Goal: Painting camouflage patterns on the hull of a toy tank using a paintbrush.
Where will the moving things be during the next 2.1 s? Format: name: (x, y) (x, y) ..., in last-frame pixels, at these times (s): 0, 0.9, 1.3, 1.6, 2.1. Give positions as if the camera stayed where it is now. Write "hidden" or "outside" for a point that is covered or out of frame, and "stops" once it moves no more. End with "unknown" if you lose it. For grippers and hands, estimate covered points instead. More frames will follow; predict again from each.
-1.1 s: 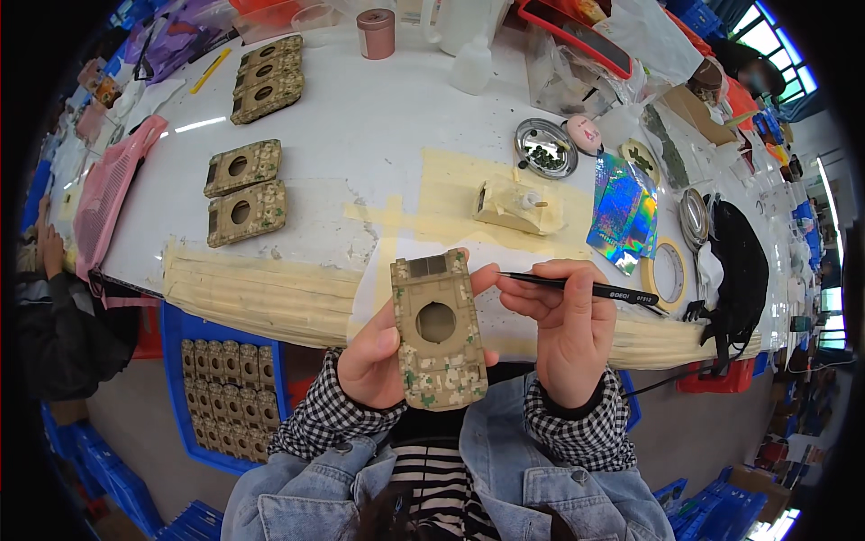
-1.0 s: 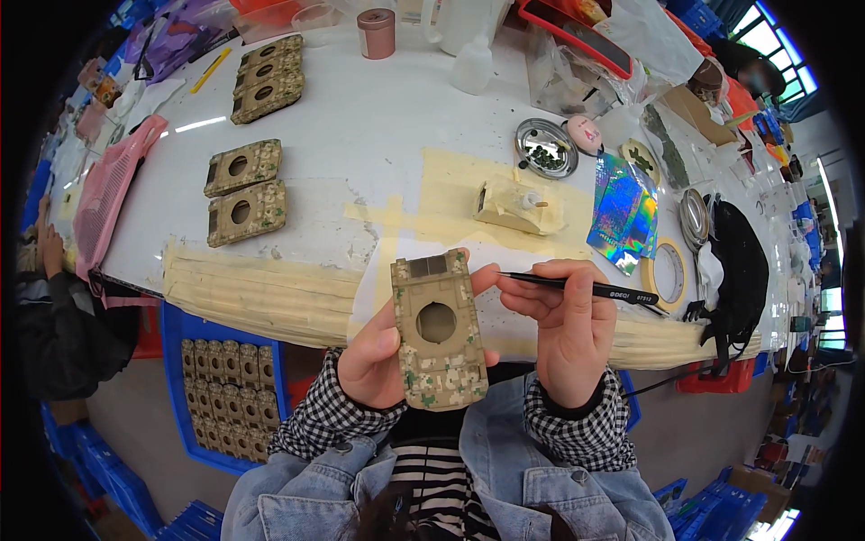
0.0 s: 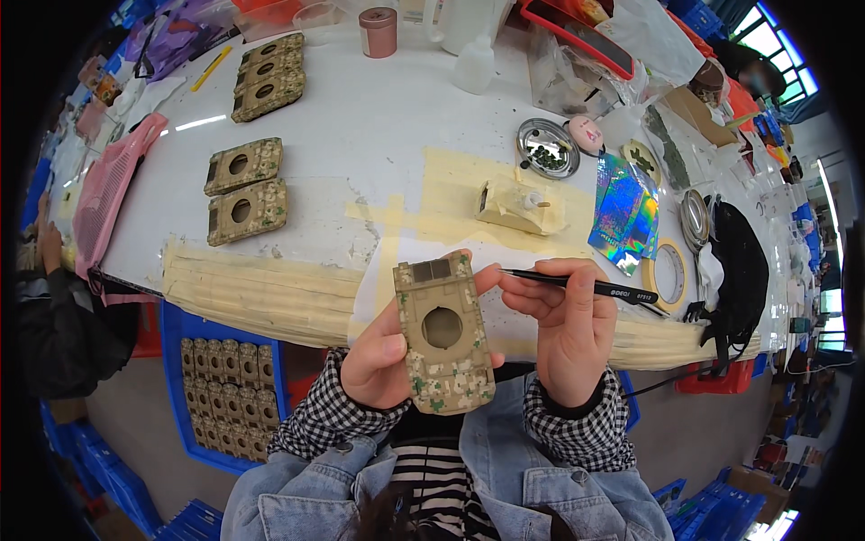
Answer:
black tweezers: (584, 285) (587, 280) (601, 281) (599, 274) (594, 272)

